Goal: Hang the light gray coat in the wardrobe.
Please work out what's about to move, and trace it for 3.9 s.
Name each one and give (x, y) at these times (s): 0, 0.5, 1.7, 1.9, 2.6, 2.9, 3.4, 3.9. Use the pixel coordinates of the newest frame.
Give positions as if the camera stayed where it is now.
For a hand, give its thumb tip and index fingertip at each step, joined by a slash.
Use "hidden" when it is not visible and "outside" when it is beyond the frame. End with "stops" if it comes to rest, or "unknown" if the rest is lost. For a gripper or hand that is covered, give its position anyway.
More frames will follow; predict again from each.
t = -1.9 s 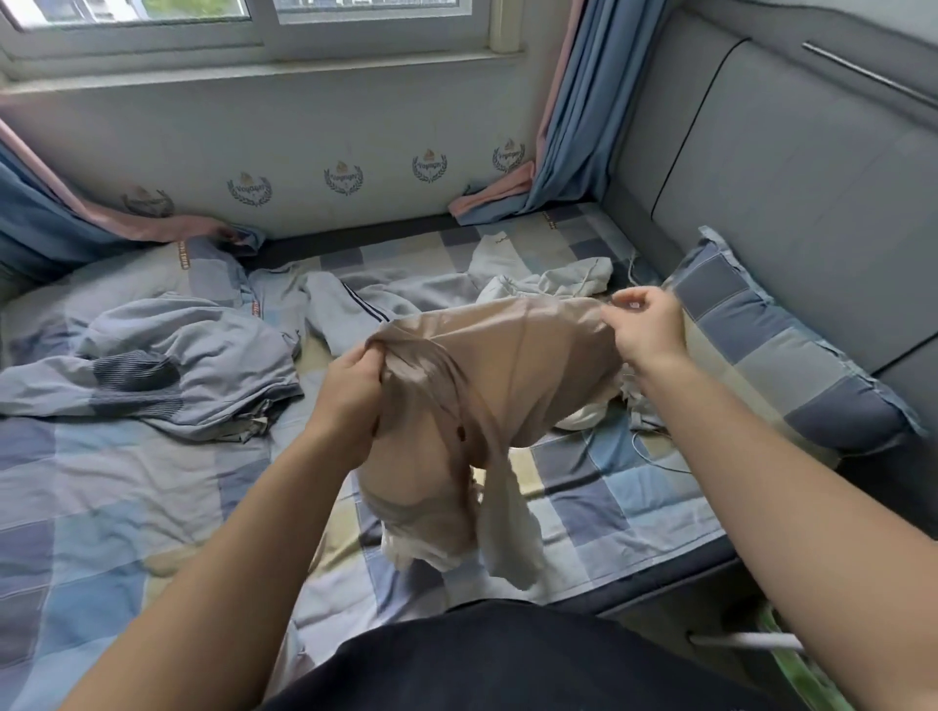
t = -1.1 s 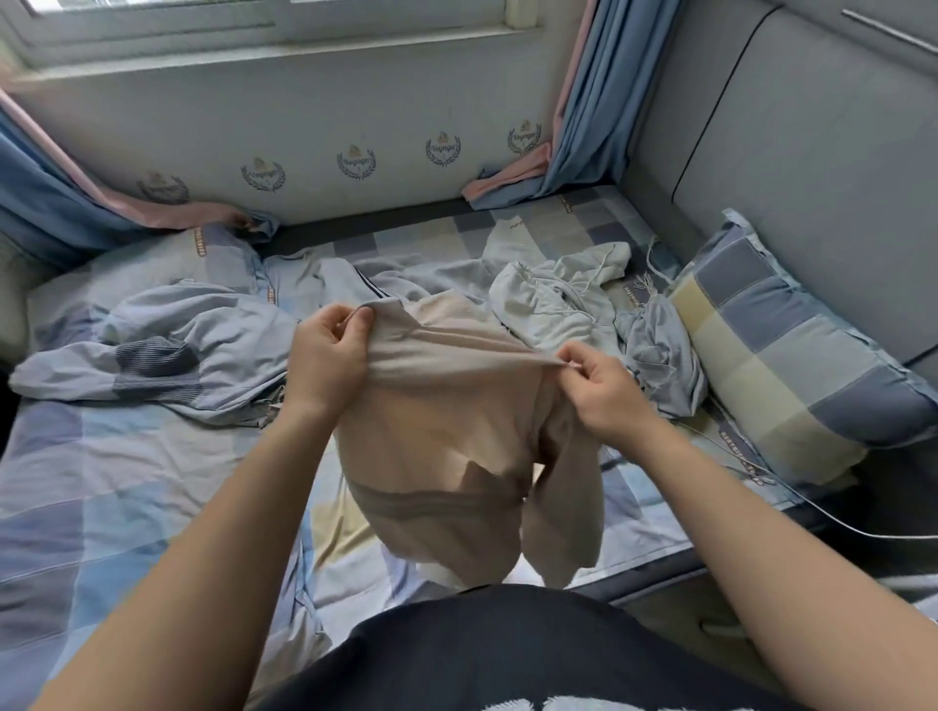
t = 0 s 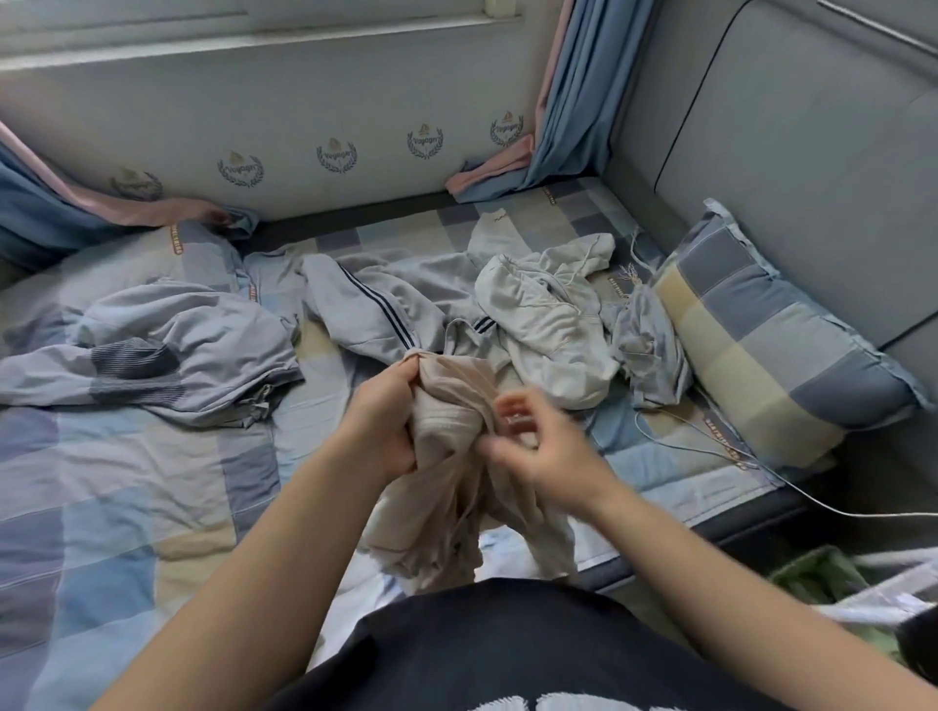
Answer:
light gray zip-up coat: (451, 469) (466, 459) (506, 453) (523, 456) (527, 478) (507, 487) (502, 511) (472, 562)
left hand: (425, 361)/(460, 374) (381, 345)/(369, 357) (468, 475)/(468, 464) (515, 481)/(510, 459) (511, 441)/(507, 450) (376, 429)/(391, 438) (394, 490)/(420, 479) (354, 533)/(361, 541)
right hand: (475, 445)/(487, 411) (556, 405)/(554, 413) (573, 374)/(555, 355) (585, 369)/(554, 360) (554, 374)/(564, 363) (620, 426)/(612, 426) (602, 472)/(586, 456) (601, 623)/(584, 611)

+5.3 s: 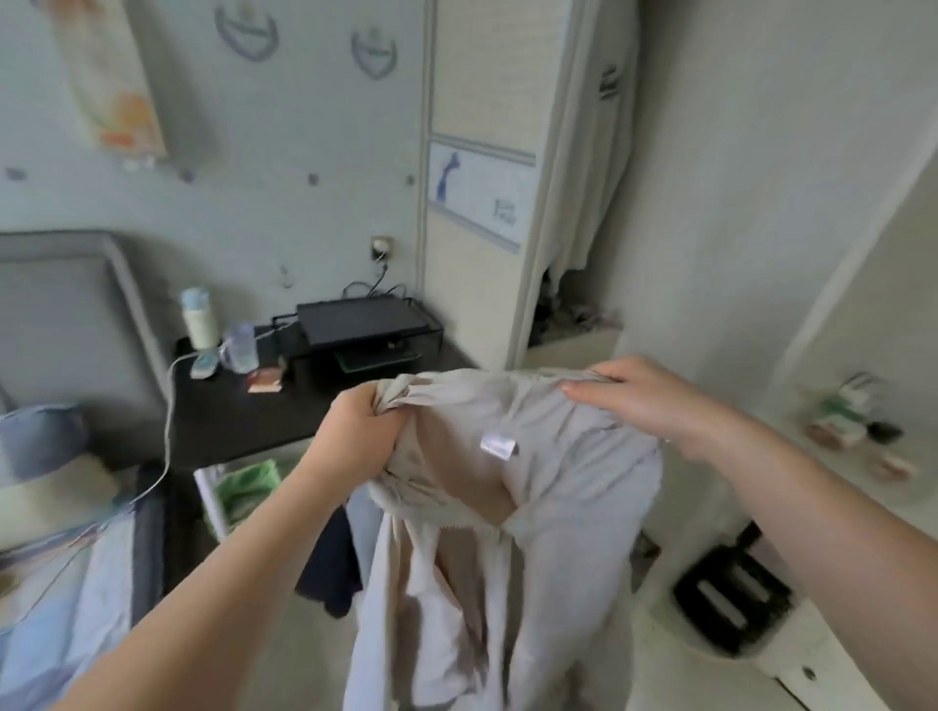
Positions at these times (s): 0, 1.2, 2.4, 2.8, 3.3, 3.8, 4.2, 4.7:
light gray zip-up coat: (506, 542) (757, 115) (774, 79) (767, 103) (760, 99) (750, 107) (728, 154) (724, 298)
left hand: (403, 404)/(407, 416) outside outside outside outside outside (787, 15)/(772, 39) (814, 124)/(790, 151)
right hand: (560, 388)/(588, 414) outside outside outside outside outside outside outside

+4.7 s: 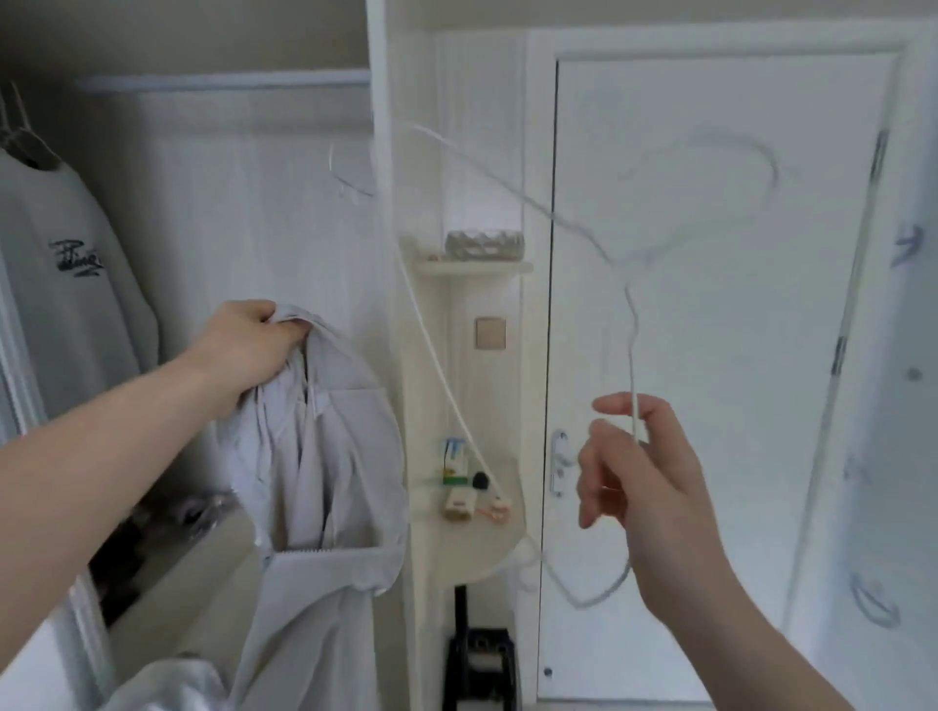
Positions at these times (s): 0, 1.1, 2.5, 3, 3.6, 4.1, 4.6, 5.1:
light gray zip-up coat: (315, 506) outside outside outside outside outside outside outside
white wire hanger: (572, 337) outside outside outside outside outside outside outside
left hand: (304, 319)/(298, 343) outside outside outside outside outside outside outside
right hand: (601, 422)/(596, 410) outside outside outside outside outside outside outside

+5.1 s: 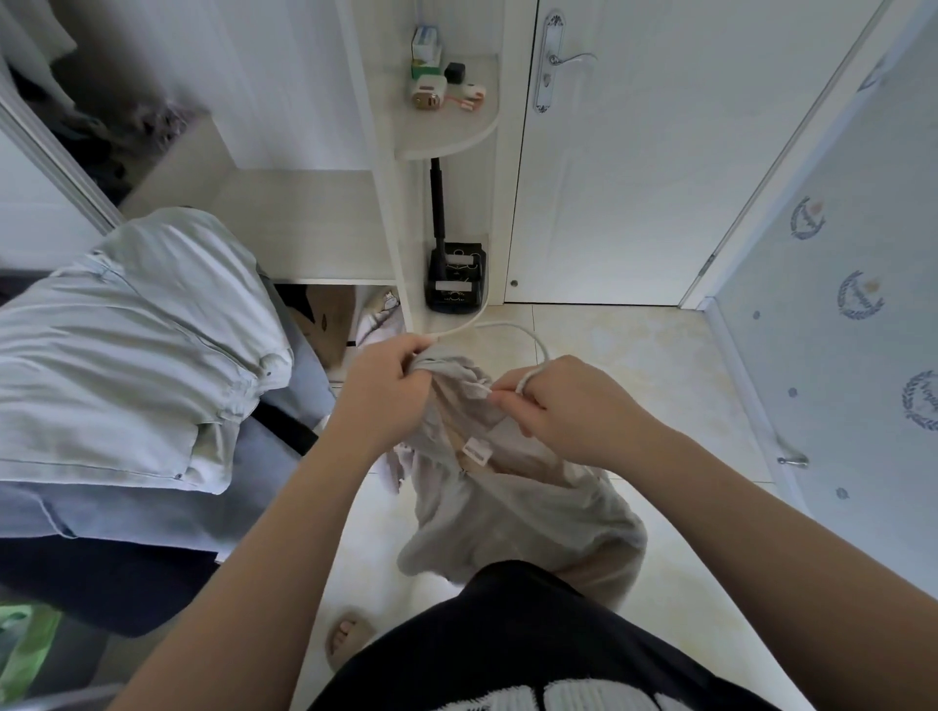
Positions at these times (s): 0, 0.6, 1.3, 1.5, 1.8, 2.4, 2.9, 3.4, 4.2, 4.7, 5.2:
light gray zip-up coat: (506, 498) (501, 467) (454, 431) (446, 433) (456, 439) (465, 451) (464, 464) (471, 474) (509, 479) (510, 466) (455, 411)
white wire hanger: (498, 384) (493, 344) (461, 321) (454, 331) (466, 336) (470, 347) (483, 374) (484, 361) (483, 380) (479, 325) (410, 223)
left hand: (418, 361)/(445, 353) (438, 357)/(437, 369) (398, 338)/(401, 358) (391, 346)/(395, 362) (408, 359)/(413, 369) (417, 371)/(418, 396) (424, 388)/(428, 393) (419, 365)/(425, 368) (333, 289)/(336, 316) (408, 334)/(415, 330) (332, 246)/(344, 247)
right hand: (487, 385)/(526, 428) (511, 348)/(515, 357) (581, 325)/(579, 340) (567, 344)/(570, 370) (564, 358)/(561, 375) (564, 378)/(565, 378) (570, 354)/(571, 361) (502, 371)/(508, 383) (498, 377)/(496, 404) (483, 318)/(478, 347) (587, 297)/(625, 324)

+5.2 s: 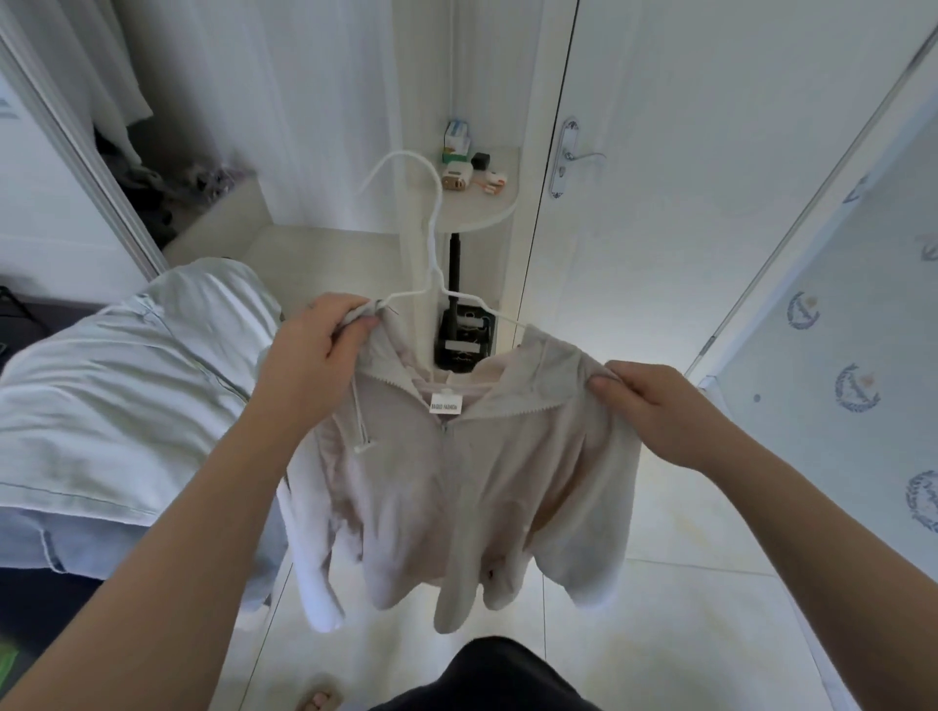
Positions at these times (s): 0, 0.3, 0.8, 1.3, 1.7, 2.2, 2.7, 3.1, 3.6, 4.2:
light gray zip-up coat: (462, 476) (432, 412) (337, 141) outside outside outside outside outside outside outside
white wire hanger: (437, 301) (420, 223) outside outside outside outside outside outside outside outside
left hand: (365, 315)/(375, 316) (348, 242)/(363, 245) outside outside outside outside outside outside outside outside
right hand: (592, 379)/(626, 407) (520, 282)/(502, 299) outside/(379, 3) outside outside outside outside outside outside outside

